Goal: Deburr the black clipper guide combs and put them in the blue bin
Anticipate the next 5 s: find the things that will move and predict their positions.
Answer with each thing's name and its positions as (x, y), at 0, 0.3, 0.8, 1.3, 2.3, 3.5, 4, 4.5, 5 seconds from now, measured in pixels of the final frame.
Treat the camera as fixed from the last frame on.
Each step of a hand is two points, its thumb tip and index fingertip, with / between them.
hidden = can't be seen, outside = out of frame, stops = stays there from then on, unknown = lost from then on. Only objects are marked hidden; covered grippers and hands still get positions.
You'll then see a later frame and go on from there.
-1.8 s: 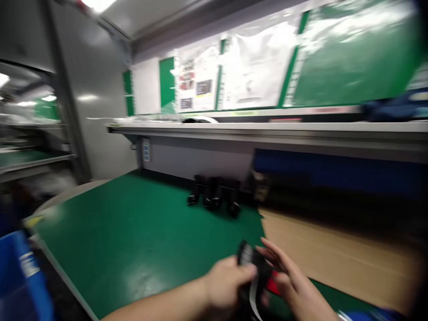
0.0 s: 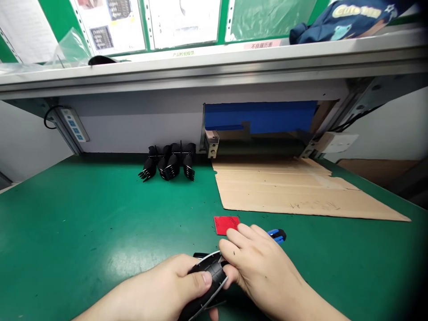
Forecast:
blue utility knife: (269, 238) (263, 241) (270, 235) (270, 240) (274, 262) hidden hidden outside (282, 228)
curved black plastic clipper part: (205, 284) (204, 286) (195, 262) (199, 265) (212, 311) hidden hidden hidden hidden
curved black plastic clipper part: (212, 286) (216, 297) (211, 265) (212, 271) (212, 320) hidden hidden hidden hidden
curved black plastic clipper part: hidden hidden hidden hidden hidden hidden hidden (285, 307) (202, 249)
left hand: (219, 269)/(228, 293) (216, 271)/(215, 302) (204, 241)/(214, 240) (211, 247)/(220, 248) (217, 275)/(206, 235) unknown
right hand: (217, 256)/(235, 262) (216, 269)/(234, 277) (213, 262)/(231, 251) (221, 252)/(230, 259) (245, 309)/(240, 304) unknown

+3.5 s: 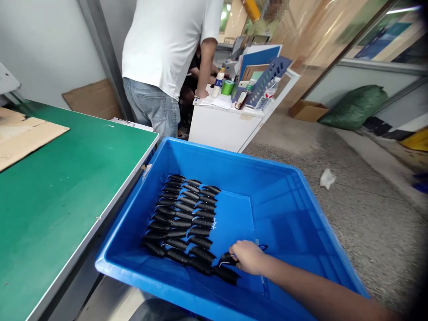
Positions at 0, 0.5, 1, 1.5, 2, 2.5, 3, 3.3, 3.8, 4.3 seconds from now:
blue utility knife: (259, 248) (255, 239) hidden hidden hidden hidden hidden hidden hidden hidden
curved black plastic clipper part: (227, 259) (223, 248) hidden hidden hidden hidden hidden hidden hidden hidden
right hand: (237, 266)/(239, 261) (224, 245)/(229, 242) unknown

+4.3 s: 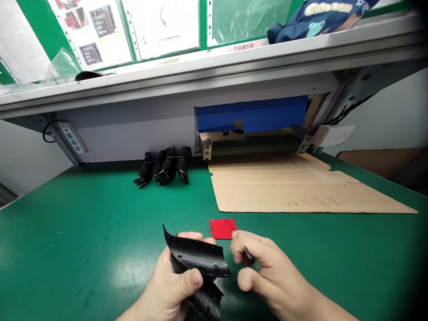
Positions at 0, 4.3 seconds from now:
blue utility knife: (248, 257) (201, 159)
left hand: (200, 270)/(195, 238) (145, 218)/(159, 215)
right hand: (243, 285)/(244, 271) (188, 160)/(191, 163)

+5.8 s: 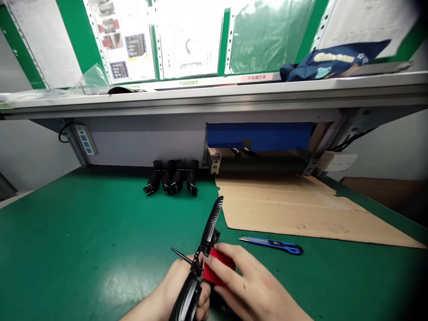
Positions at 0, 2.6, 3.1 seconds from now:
red square pad: (219, 267) (243, 275) (243, 275)
black plastic sprue: (191, 261) (216, 316) (217, 246)
curved black plastic clipper part: (187, 300) hidden (263, 295)
curved black plastic clipper part: (212, 225) hidden (200, 223)
left hand: (202, 247)/(200, 292) (221, 302)/(211, 303) (218, 261)/(211, 272)
right hand: (226, 269)/(211, 248) (251, 268)/(249, 267) (238, 258)/(237, 243)

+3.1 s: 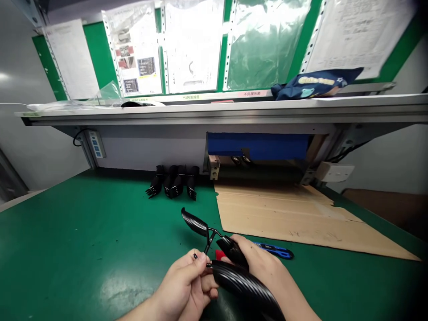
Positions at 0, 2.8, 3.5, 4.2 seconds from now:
blue utility knife: (269, 250) (269, 250) (243, 235) (267, 257)
curved black plastic clipper part: (246, 287) (193, 255) (198, 264) (205, 293)
curved black plastic clipper part: (233, 252) (190, 277) (204, 274) hidden
curved black plastic clipper part: (195, 222) hidden (233, 304) (233, 304)
left hand: (207, 253)/(202, 266) (197, 246)/(205, 244) (201, 245)/(212, 263) (208, 274)/(213, 290)

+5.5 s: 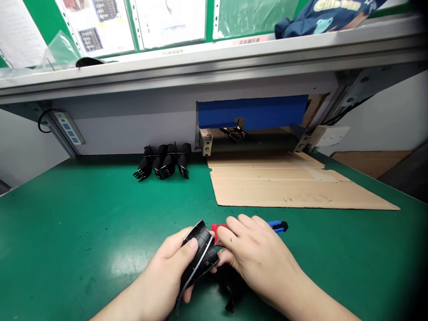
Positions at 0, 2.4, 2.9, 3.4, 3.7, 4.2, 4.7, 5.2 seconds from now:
blue utility knife: (271, 227) hidden hidden hidden hidden (240, 221) (242, 218) (245, 223)
curved black plastic clipper part: (233, 290) hidden hidden outside (269, 301) (173, 222) (174, 226) (177, 231)

